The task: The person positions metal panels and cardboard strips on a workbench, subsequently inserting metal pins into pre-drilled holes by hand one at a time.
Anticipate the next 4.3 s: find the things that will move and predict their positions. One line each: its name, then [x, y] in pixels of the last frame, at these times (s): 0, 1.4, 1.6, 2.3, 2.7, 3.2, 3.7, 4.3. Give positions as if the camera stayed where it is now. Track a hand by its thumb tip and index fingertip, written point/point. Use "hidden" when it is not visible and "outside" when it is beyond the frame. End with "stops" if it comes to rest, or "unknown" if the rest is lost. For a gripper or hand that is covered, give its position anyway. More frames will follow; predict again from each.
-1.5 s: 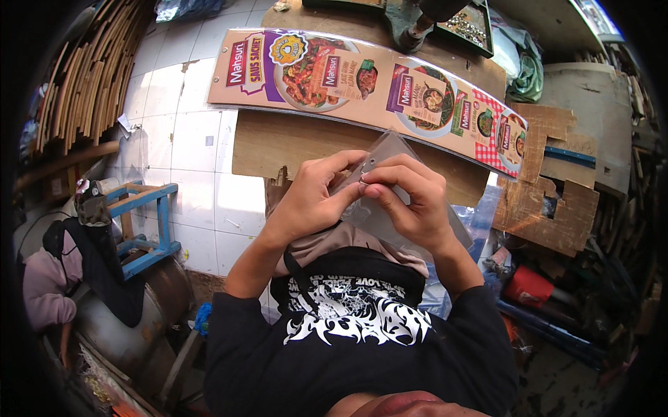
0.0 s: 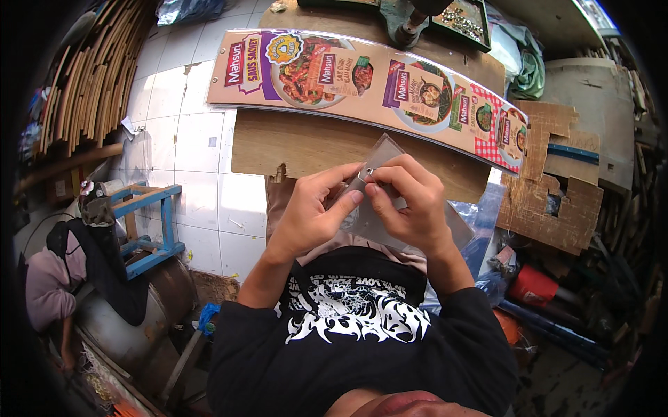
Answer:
long grey panel: [409, 216] [409, 215] [409, 215] [408, 215] [406, 211] [402, 211] [391, 216] [375, 221]
small metal pin: [367, 173] [370, 174] [370, 174] [376, 170] [428, 163] [416, 144] [342, 86] hidden
left hand: [356, 198]/[362, 167] [359, 197]/[365, 168] [357, 198]/[363, 169] [354, 197]/[358, 168] [353, 201]/[360, 188] [344, 202]/[349, 195] [332, 209]/[341, 196] [230, 214]/[245, 196]
right hand: [370, 189]/[374, 180] [370, 188]/[373, 185] [371, 187]/[373, 184] [378, 181]/[381, 177] [426, 174]/[424, 172] [412, 155]/[413, 139] [352, 97]/[350, 86] [531, 193]/[530, 188]

